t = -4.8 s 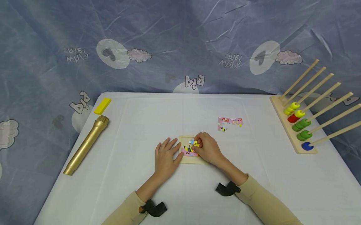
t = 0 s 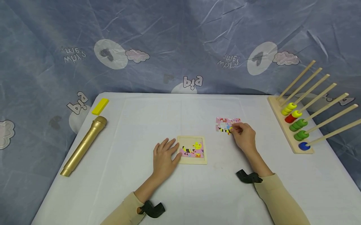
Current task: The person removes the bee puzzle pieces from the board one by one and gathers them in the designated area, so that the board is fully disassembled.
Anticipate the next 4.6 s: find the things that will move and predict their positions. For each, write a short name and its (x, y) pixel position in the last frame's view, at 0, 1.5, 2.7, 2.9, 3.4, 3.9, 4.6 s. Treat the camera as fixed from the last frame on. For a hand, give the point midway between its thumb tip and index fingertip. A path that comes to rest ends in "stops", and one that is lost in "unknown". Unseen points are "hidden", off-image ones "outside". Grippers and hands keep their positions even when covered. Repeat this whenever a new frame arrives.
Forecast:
right hand: (237, 127) (206, 141) (204, 146) stops

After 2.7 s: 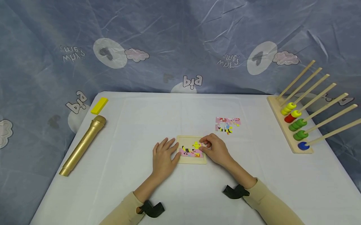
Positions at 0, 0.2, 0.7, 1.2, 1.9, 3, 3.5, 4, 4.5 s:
puzzle piece with yellow bee face: (197, 145) (198, 145) (197, 145) (197, 146) (197, 145) (226, 126) (240, 124) (238, 128) (237, 129)
right hand: (204, 146) (204, 146) (204, 146) (203, 146) (204, 146) (233, 124) (248, 123) (245, 126) (245, 127)

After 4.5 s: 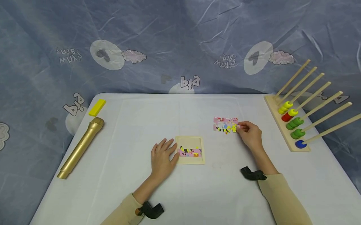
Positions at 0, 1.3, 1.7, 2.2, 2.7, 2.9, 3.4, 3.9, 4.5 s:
right hand: (243, 127) (247, 123) (232, 124) (202, 139) (188, 148) (188, 149) (187, 152) stops

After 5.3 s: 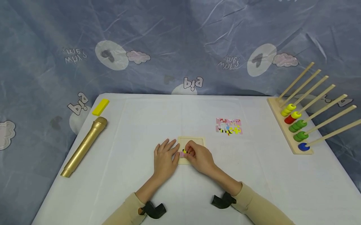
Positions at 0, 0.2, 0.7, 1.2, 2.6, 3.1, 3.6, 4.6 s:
pink corner puzzle piece with bee tail: (183, 154) (184, 151) (187, 146) (213, 135) (220, 135) (220, 135) (220, 134) hidden
right hand: (190, 154) (191, 151) (194, 144) (218, 134) (227, 135) (226, 135) (225, 137) (221, 134)

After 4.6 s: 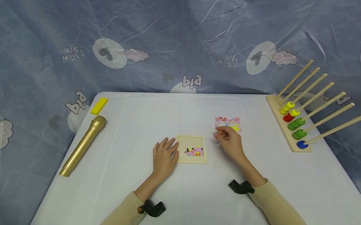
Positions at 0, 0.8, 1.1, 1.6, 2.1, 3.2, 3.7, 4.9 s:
pink edge puzzle piece with bee legs: (191, 152) (191, 152) (191, 152) (191, 152) (191, 152) (206, 141) (231, 132) (228, 135)
right hand: (220, 133) (196, 149) (196, 150) (197, 153) (197, 152) (213, 139) (239, 130) (236, 135)

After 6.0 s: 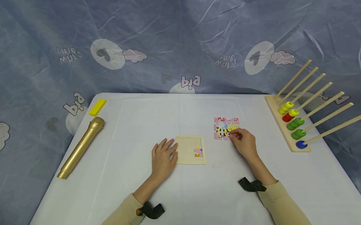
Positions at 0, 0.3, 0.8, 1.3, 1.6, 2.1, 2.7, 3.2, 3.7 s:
right hand: (235, 135) (235, 136) (236, 131) (211, 141) (205, 146) (203, 148) (203, 154) (203, 155) (204, 151)

